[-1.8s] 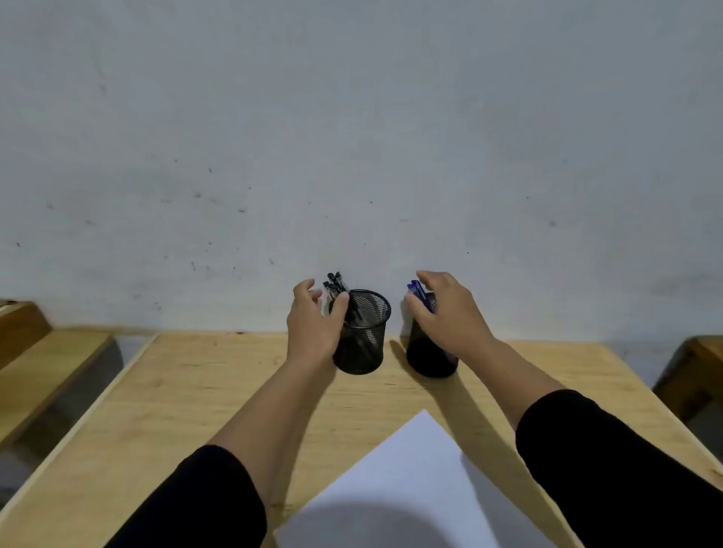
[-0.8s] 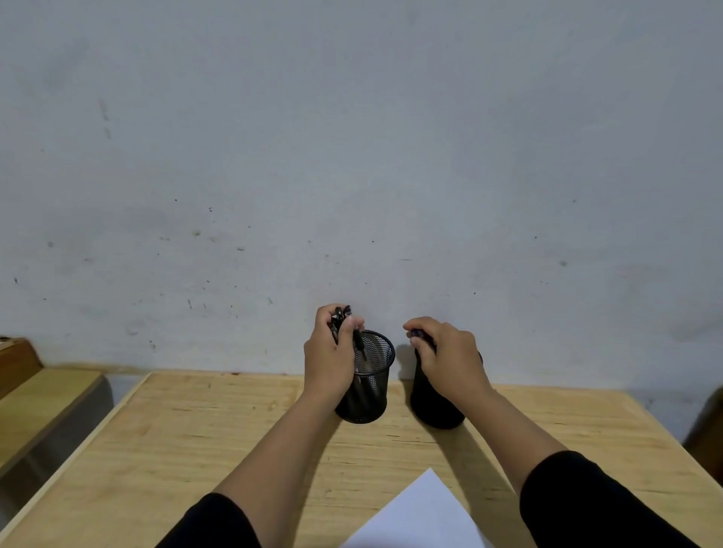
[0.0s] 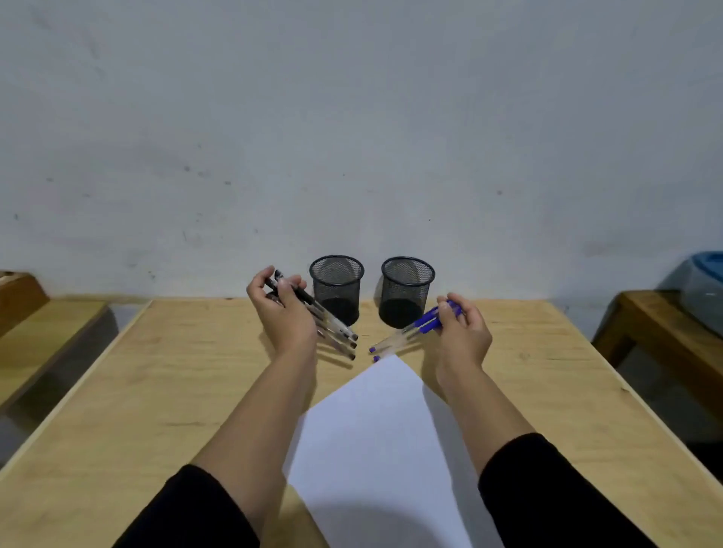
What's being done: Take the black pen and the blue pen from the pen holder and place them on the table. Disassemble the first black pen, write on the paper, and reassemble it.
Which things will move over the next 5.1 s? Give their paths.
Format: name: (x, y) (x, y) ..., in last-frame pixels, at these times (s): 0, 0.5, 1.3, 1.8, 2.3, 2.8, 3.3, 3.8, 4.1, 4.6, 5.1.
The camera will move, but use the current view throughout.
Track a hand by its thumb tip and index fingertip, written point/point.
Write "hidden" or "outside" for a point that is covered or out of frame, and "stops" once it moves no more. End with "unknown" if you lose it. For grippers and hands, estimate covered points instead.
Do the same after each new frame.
black gel pen: (316, 331) (323, 365) (298, 363) (364, 353) (431, 359) (406, 393) (419, 415) (348, 425) (342, 430) (347, 426) (348, 426)
black gel pen: (315, 321) (328, 352) (315, 353) stops
black gel pen: (315, 313) (324, 342) (317, 346) stops
black gel pen: (317, 306) (327, 337) (320, 340) stops
pair of blue pens: (413, 330) (398, 337) (400, 345) stops
black pen cap: hidden hidden (266, 366) (305, 370) (288, 397) (299, 387) (293, 391) stops
left hand: (277, 284)/(273, 269) (297, 315)/(280, 310) (275, 361)/(282, 355) (322, 365)/(324, 356) (290, 388)/(295, 386) (302, 384)/(308, 377) (314, 484)/(310, 467) (302, 487)/(294, 474) stops
right hand: (440, 306)/(445, 296) (429, 332)/(430, 330) (308, 358)/(314, 356) (339, 347)/(334, 358) (396, 352)/(392, 365) (379, 384)/(365, 390) (386, 421)/(378, 424) (322, 445)/(317, 458) (315, 454)/(309, 466) (317, 454)/(311, 463) (320, 448)/(314, 457)

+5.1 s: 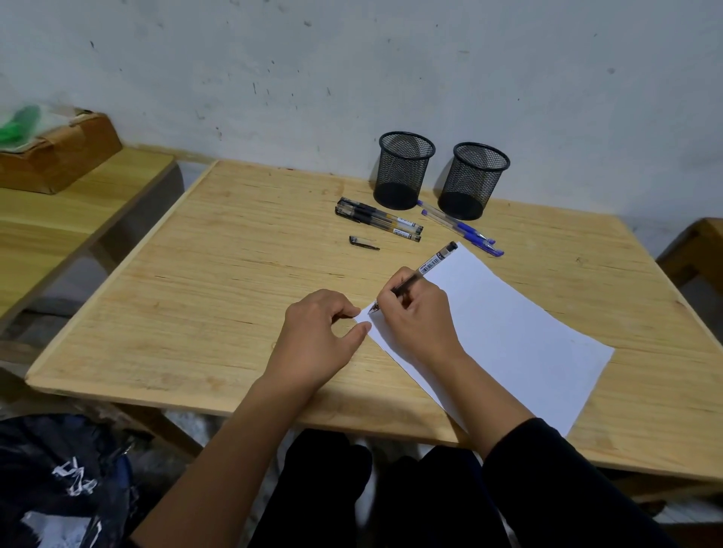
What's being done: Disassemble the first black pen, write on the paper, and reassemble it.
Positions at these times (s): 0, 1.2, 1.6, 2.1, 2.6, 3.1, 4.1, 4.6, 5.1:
black gel pen: (413, 278) (439, 235) (436, 233) (386, 274) (507, 284) outside hidden hidden hidden
black pen cap: (364, 243) (369, 243) (375, 231) (367, 219) (515, 226) outside hidden hidden hidden
left hand: (366, 321)/(357, 310) (367, 242)/(374, 238) (368, 228)/(376, 228) (364, 211)/(370, 188) (434, 252)/(414, 240) outside outside (667, 256)/(623, 237) (371, 200)/(360, 195)
right hand: (385, 292)/(380, 298) (416, 230)/(414, 234) (414, 228)/(418, 228) (375, 255)/(374, 239) (510, 267)/(508, 263) outside outside outside (429, 220)/(435, 196)

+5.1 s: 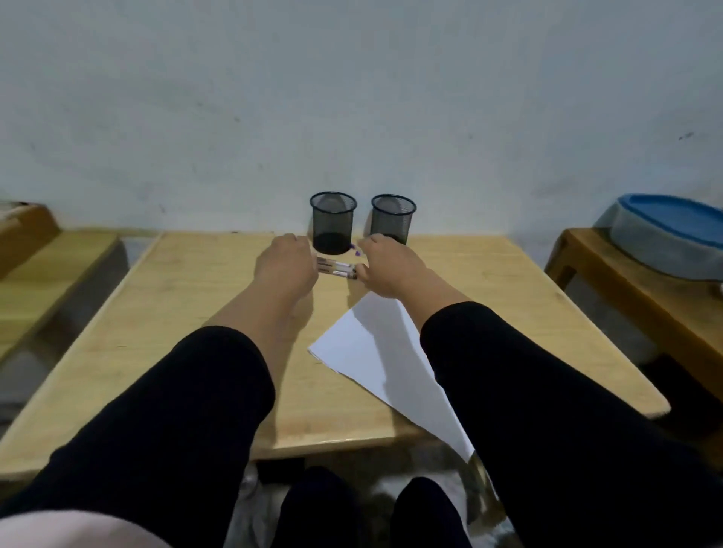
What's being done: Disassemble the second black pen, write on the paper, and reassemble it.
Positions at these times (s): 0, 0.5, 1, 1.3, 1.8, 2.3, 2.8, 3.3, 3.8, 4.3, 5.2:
black gel pen: (328, 271) (320, 269) (353, 240) (413, 238) (418, 265) (376, 301) (350, 303) (346, 307) (350, 304) (376, 290) (385, 273)
black pen cap: hidden (296, 263) (317, 253) (297, 255) (327, 298) (324, 302) (324, 302) (324, 302) (324, 302) (324, 302) (339, 290)
left hand: (309, 250)/(300, 247) (289, 262)/(291, 253) (311, 258)/(320, 256) (290, 264)/(299, 260) (323, 301)/(326, 294) (320, 352)/(315, 345) (316, 354)/(312, 344) (318, 355)/(312, 348) (318, 355)/(312, 347) (320, 338)/(314, 340) (331, 288)/(337, 284)
right hand: (358, 260)/(360, 241) (330, 269)/(329, 267) (328, 246)/(328, 250) (374, 237)/(379, 244) (390, 265)/(389, 270) (347, 312)/(344, 316) (327, 325)/(323, 334) (324, 337)/(320, 341) (326, 332)/(324, 336) (346, 301)/(342, 302) (362, 275)/(359, 279)

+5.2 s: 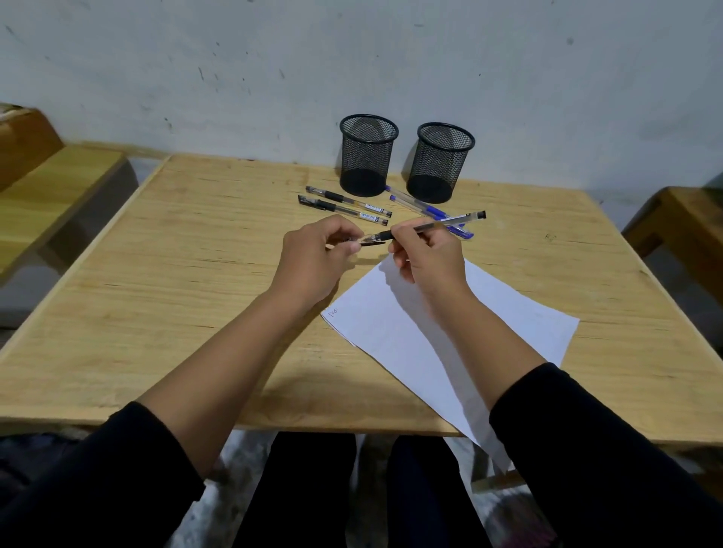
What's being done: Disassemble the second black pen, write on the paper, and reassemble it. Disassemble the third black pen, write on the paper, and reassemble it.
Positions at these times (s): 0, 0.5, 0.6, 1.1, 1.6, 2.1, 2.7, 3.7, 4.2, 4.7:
black gel pen: (425, 227) (400, 231) (364, 231) (309, 243) (298, 259) (318, 259) stops
black gel pen: (343, 211) (343, 211) (343, 211) (343, 211) (343, 211) (343, 211) (340, 209) (500, 217) (465, 244) (419, 269)
black pen cap: (365, 242) (348, 238) (316, 228) (302, 210) (292, 229) (315, 228) stops
black pen cap: (308, 202) (308, 202) (308, 202) (308, 202) (308, 202) (308, 202) (308, 198) (304, 204) (364, 245) (362, 252)
left hand: (356, 239)/(363, 234) (332, 236)/(342, 233) (305, 224)/(317, 218) (271, 249)/(264, 226) (261, 265)/(250, 245) (277, 224)/(274, 212) (303, 199)/(306, 189) (294, 203)/(302, 199) (357, 241)/(361, 240) (339, 326)/(332, 311)
right hand: (395, 227)/(392, 231) (376, 231)/(380, 229) (378, 234)/(377, 228) (315, 271)/(311, 273) (300, 271)/(300, 279) (339, 228)/(344, 219) (365, 210)/(367, 209) (455, 208)/(463, 215) (430, 239)/(431, 244) (380, 283)/(373, 277)

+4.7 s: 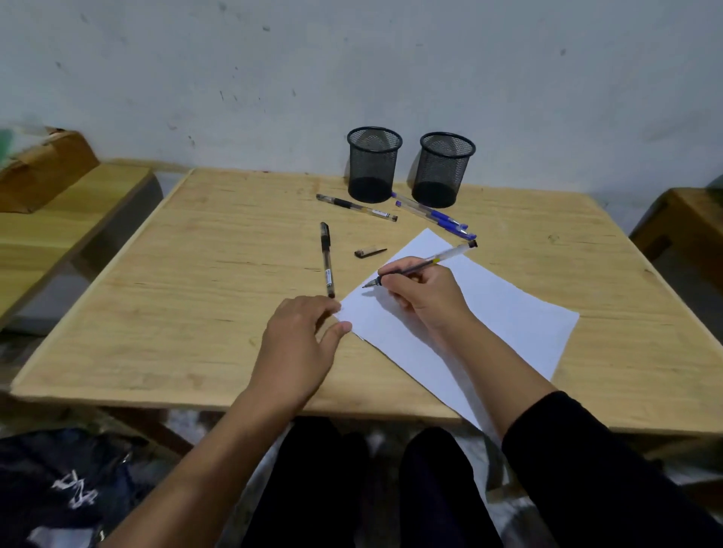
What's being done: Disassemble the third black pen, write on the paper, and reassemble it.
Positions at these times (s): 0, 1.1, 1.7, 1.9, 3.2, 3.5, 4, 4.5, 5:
black gel pen: (420, 266) (389, 262) (395, 260) (434, 242) (431, 221) (372, 221) (315, 247) (303, 257) (307, 272)
black pen cap: (369, 252) (369, 252) (369, 252) (369, 252) (381, 235) (330, 210) (313, 217) (305, 231) (303, 239)
left hand: (345, 320)/(339, 307) (341, 321)/(334, 313) (341, 318)/(334, 309) (344, 283)/(339, 277) (367, 233)/(378, 231) (318, 208)/(332, 199) (278, 252)/(278, 241) (281, 261)/(276, 251) (277, 258)/(276, 251)
right hand: (384, 279)/(377, 274) (362, 282)/(362, 290) (368, 274)/(364, 280) (400, 246)/(395, 248) (404, 221)/(407, 226) (381, 228)/(379, 221) (320, 270)/(319, 271) (312, 264)/(318, 263) (320, 251)/(325, 243)

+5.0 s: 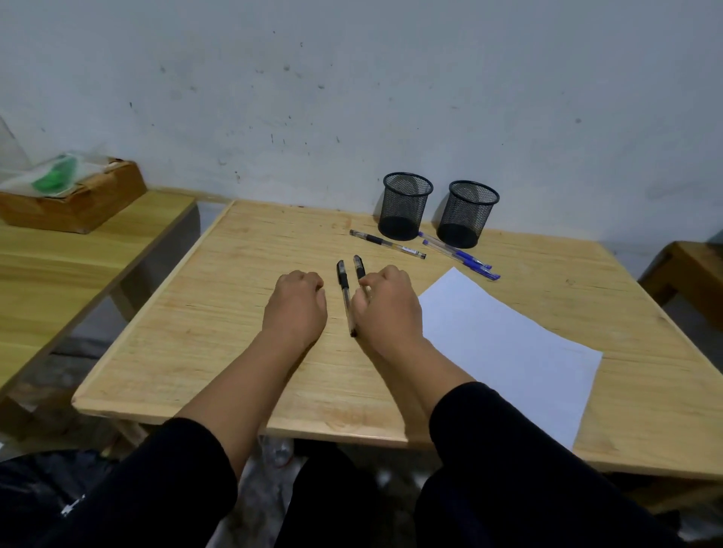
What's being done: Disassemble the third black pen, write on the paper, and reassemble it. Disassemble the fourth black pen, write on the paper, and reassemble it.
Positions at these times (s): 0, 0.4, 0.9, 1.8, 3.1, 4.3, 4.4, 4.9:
black gel pen: (387, 244) (387, 244) (389, 244) (471, 251) (476, 301) (430, 286) stops
black pen cap: (359, 235) (359, 235) (364, 236) (418, 249) (404, 281) stops
left hand: (319, 287)/(317, 281) (356, 255)/(352, 243) (363, 232)/(363, 225) (418, 243)/(427, 245) (394, 359)/(390, 346) (391, 353)/(387, 336) stops
right hand: (363, 283)/(365, 276) (395, 269)/(398, 254) (399, 246)/(400, 239) (450, 241)/(449, 247) (441, 307)/(434, 307) (405, 304)/(403, 312) stops

